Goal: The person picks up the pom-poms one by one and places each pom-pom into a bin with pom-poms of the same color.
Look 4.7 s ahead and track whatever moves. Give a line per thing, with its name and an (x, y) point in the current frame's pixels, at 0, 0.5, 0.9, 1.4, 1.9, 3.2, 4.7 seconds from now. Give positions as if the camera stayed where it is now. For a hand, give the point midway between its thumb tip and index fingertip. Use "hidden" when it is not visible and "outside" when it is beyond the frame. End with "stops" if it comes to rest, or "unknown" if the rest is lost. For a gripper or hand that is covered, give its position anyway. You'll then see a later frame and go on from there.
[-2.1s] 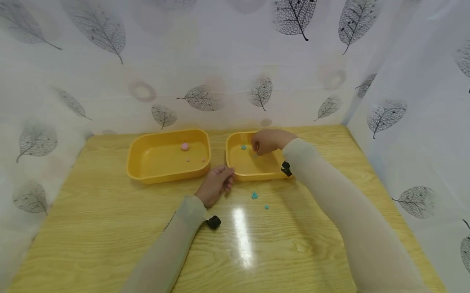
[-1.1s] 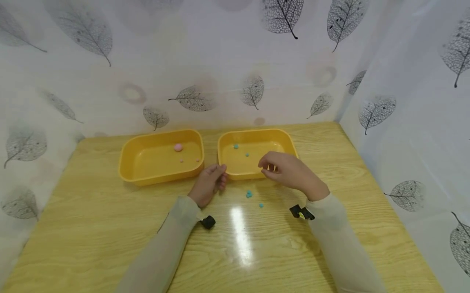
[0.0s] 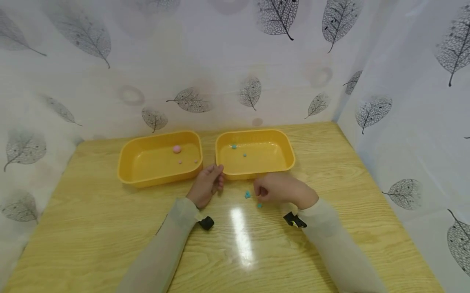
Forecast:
right hand: (260, 197) (257, 206) (259, 205) (258, 205) (258, 204) (258, 196) (268, 160)

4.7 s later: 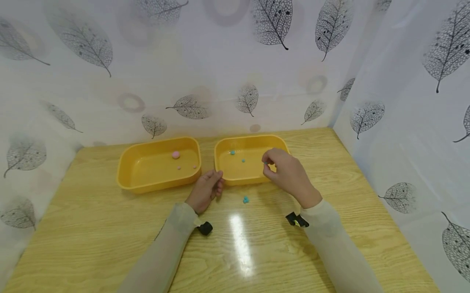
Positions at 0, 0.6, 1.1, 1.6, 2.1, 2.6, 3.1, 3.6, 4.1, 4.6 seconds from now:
small blue pom-pom: hidden hidden hidden (265, 158) hidden hidden hidden (249, 160) stops
right hand: (265, 164) (265, 164) (265, 165) (265, 157) (258, 141) (253, 150) (251, 156) (251, 151) (256, 157) (260, 169)

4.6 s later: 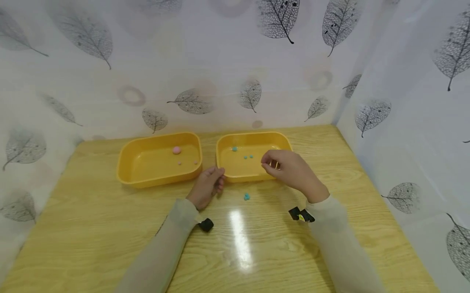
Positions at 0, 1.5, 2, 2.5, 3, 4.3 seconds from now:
right hand: (262, 166) (252, 185) (248, 193) (246, 201) (245, 202) (248, 200)

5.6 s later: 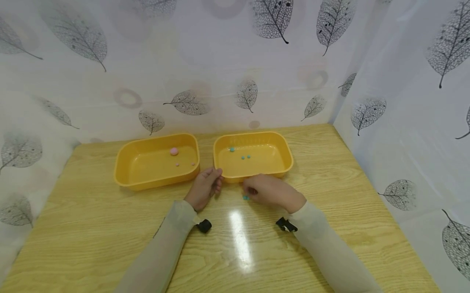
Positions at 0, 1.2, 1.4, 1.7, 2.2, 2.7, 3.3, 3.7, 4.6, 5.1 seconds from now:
small blue pom-pom: hidden (264, 156) (263, 156) (263, 156) (264, 157) hidden hidden hidden hidden (253, 158)
right hand: (247, 198) (264, 159) (264, 159) (264, 159) (265, 159) (266, 159) (267, 150) (262, 141) (254, 149) (254, 150)

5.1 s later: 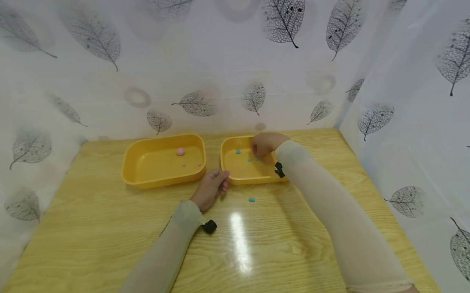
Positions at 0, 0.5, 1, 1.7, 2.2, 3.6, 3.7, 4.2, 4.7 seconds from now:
right hand: (261, 152) (257, 157) (264, 170) (262, 181) (252, 197) stops

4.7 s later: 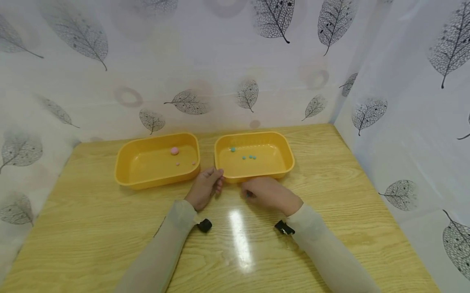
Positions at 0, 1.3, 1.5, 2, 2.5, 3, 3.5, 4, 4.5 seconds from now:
right hand: (247, 198) (269, 157) (269, 157) (269, 157) (268, 158) (267, 151) (259, 137) (258, 144) (259, 153)

